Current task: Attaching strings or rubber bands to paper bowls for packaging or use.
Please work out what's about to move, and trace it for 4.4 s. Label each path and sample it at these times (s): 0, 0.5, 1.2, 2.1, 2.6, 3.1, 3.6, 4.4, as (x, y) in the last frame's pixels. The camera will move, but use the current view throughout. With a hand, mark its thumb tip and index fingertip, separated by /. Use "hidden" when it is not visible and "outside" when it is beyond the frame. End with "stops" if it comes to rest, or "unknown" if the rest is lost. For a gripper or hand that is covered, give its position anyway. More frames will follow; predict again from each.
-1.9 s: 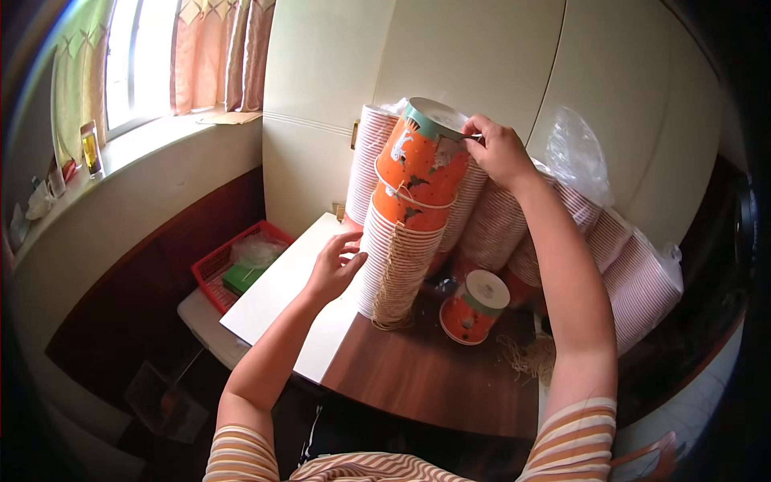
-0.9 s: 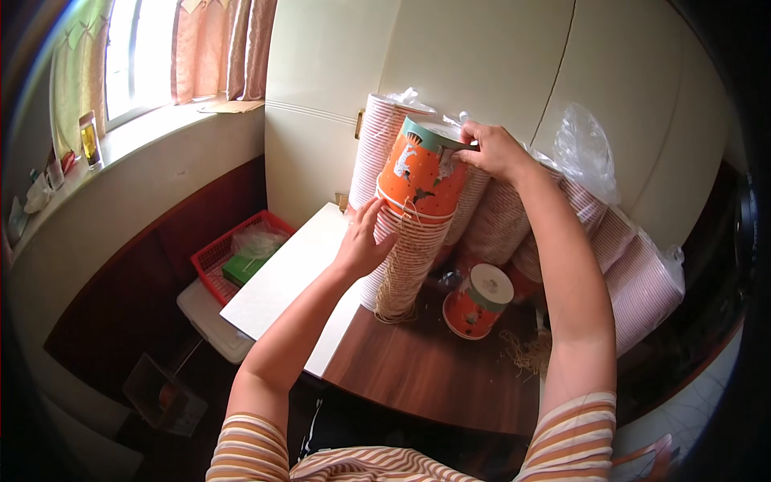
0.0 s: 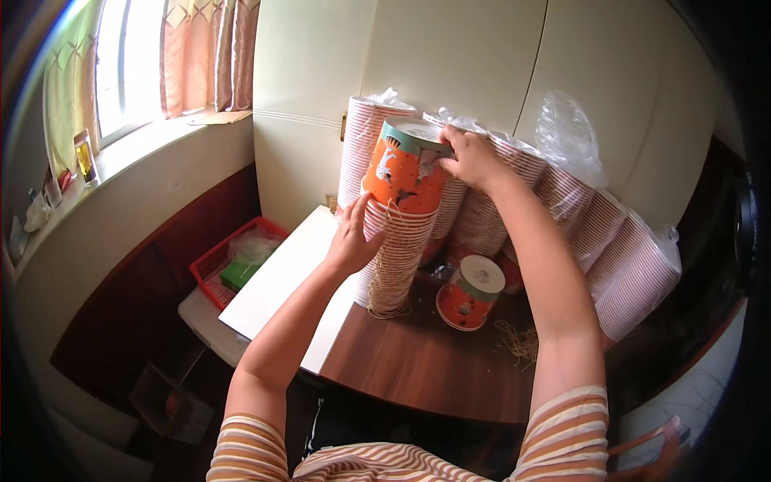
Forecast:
orange paper bowl with white inside: (470, 293) (470, 293) (468, 299) (465, 322) (481, 326) (566, 306) (484, 353) (439, 357)
short stack of orange paper bowls: hidden hidden hidden (427, 330) (437, 342) (477, 313) (481, 289) (469, 285)
left hand: (383, 233)/(365, 193) (381, 232)/(366, 192) (371, 250)/(356, 212) (428, 339)/(433, 343) (432, 343)/(439, 347) (435, 320)/(441, 325) (449, 290)/(454, 302) (403, 330)/(399, 318)
right hand: (442, 163)/(445, 143) (407, 236)/(416, 224) (445, 255)/(442, 247) (492, 328)/(499, 327) (496, 326)/(503, 330) (602, 331)/(602, 331) (499, 386)/(494, 378) (495, 326)/(497, 323)

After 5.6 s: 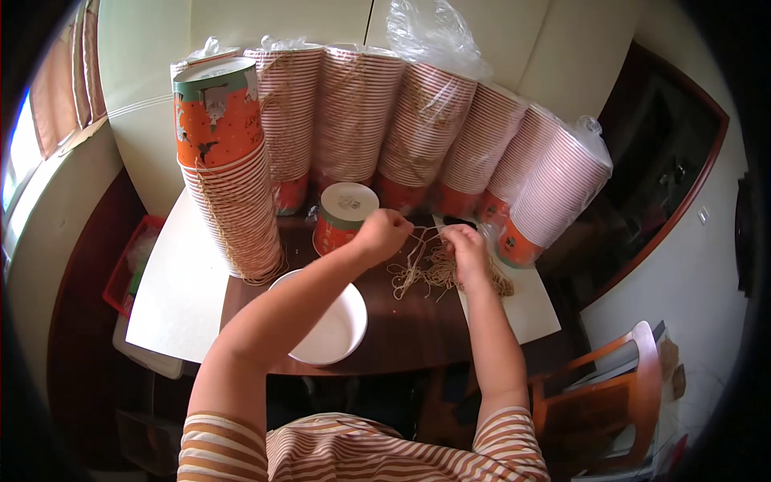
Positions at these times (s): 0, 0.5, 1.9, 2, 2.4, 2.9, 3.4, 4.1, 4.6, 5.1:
piece of twine: (425, 229) (403, 228) (415, 358) (413, 361) (420, 381) (378, 399) (362, 394) (351, 417) (345, 420) (340, 407)
left hand: (411, 225)/(404, 231) (335, 128)/(339, 143) (390, 420)/(402, 412) (390, 424)/(400, 419) (360, 458)/(367, 457) (357, 461)/(359, 456) (349, 444)/(350, 441) (358, 454)/(358, 451) (351, 453)/(353, 450) (339, 433)/(339, 426)
right hand: (445, 229)/(443, 230) (501, 270)/(499, 277) (447, 351)/(436, 368) (446, 355)/(434, 372) (465, 392)/(471, 368) (365, 462)/(354, 441) (358, 443)/(356, 438) (364, 449)/(362, 447) (362, 447)/(360, 442) (349, 425)/(350, 419)

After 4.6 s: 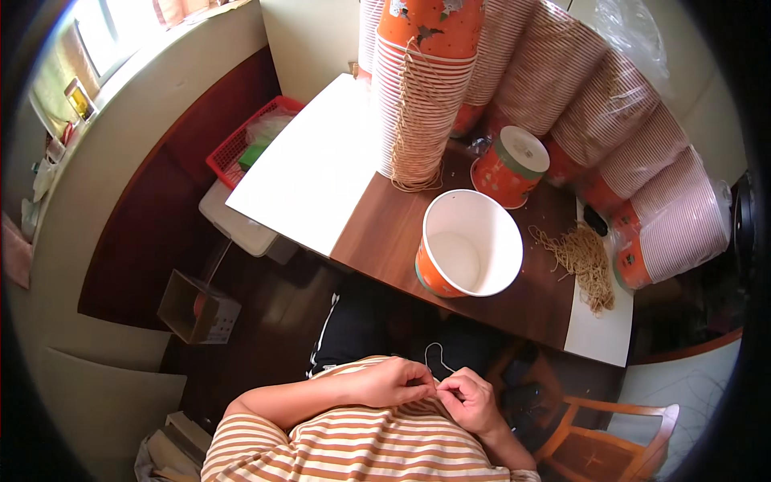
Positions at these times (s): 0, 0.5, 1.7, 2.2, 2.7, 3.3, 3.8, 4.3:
piece of twine: (440, 358) (447, 343) (469, 332) (460, 352) (468, 350) (519, 292) (522, 296) (510, 332)
left hand: (429, 394)/(429, 391) (434, 369)/(438, 362) (453, 347)/(465, 336) (387, 343)/(385, 344) (390, 358)/(390, 355) (423, 325)/(424, 325) unknown
right hand: (439, 391)/(442, 386) (443, 365)/(450, 359) (472, 345)/(473, 338) (488, 370)/(490, 367) (478, 380)/(479, 377) (531, 304)/(532, 302) (531, 307)/(534, 312) (523, 311)/(523, 308)

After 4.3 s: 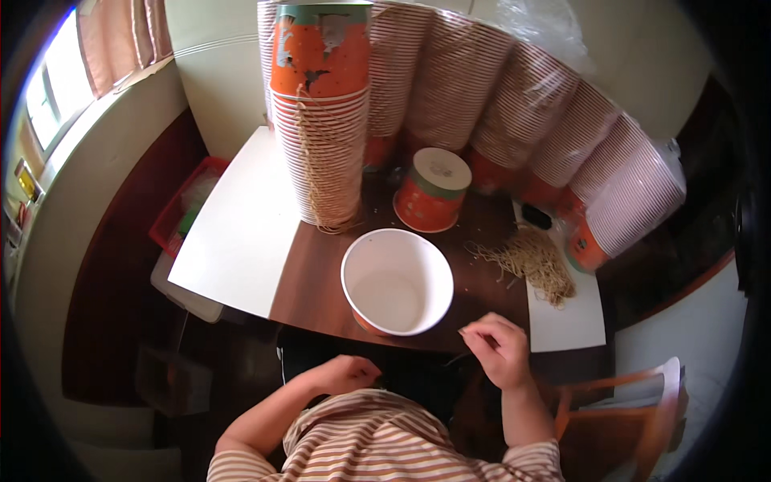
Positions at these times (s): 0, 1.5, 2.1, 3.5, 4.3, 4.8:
orange paper bowl with white inside: (396, 283) (393, 289) (410, 302) (422, 298) (451, 279) (450, 281)
piece of twine: (458, 359) (399, 260) (378, 272) (379, 289) (404, 321) (410, 316)
left hand: (374, 381)/(381, 374) (360, 251)/(359, 236) (357, 270)/(363, 270) (339, 303)/(345, 310) (384, 352)/(386, 345) (391, 340)/(406, 321)
right hand: (467, 336)/(466, 333) (399, 261)/(398, 265) (385, 272)/(389, 273) (429, 344)/(420, 338) (393, 345)/(396, 342) (396, 353)/(399, 348)

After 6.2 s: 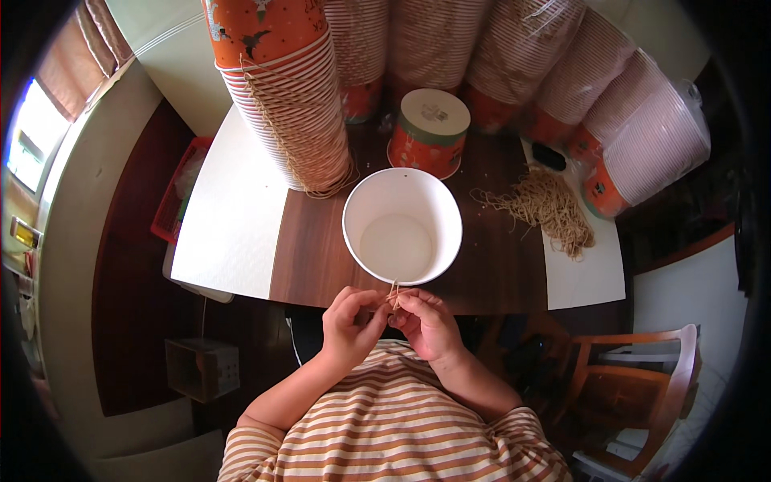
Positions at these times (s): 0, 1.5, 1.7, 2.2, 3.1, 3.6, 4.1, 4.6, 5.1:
left hand: (383, 307)/(380, 300) (380, 304)/(378, 293) (389, 307)/(384, 292) (378, 299)/(375, 299) (382, 300)/(376, 294) (373, 298)/(376, 301) (380, 310)/(381, 313) (380, 319)/(381, 321) (381, 322)/(381, 326)
right hand: (406, 296)/(395, 295) (396, 299)/(390, 296) (394, 300)/(392, 297) (400, 295)/(401, 291) (394, 299)/(394, 295) (398, 295)/(400, 293) (396, 292)/(399, 287) (387, 310)/(385, 308) (397, 286)/(392, 286)

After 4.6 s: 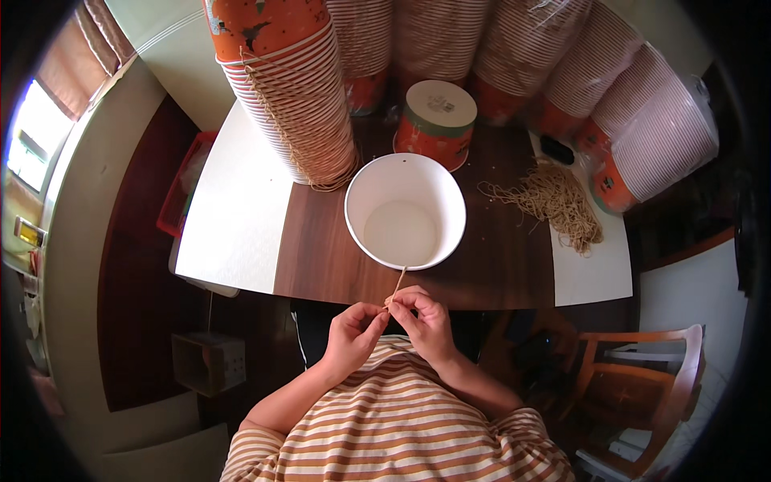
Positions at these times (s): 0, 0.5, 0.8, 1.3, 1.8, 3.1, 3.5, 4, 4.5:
piece of twine: (398, 286) (397, 293) (400, 298) (401, 297) (410, 310) (437, 285) stops
left hand: (385, 315)/(386, 317) (387, 318)/(386, 321) (394, 325)/(393, 327) (395, 326)/(395, 328) (389, 337)/(397, 336) (382, 320)/(398, 335) (387, 325)/(397, 336) stops
right hand: (393, 305)/(390, 303) (403, 281)/(398, 281) (408, 267)/(401, 267) (409, 261)/(402, 263) (418, 281)/(411, 281) (399, 327)/(393, 318) (402, 343)/(379, 320) (399, 343)/(383, 321) (399, 330)/(399, 326)

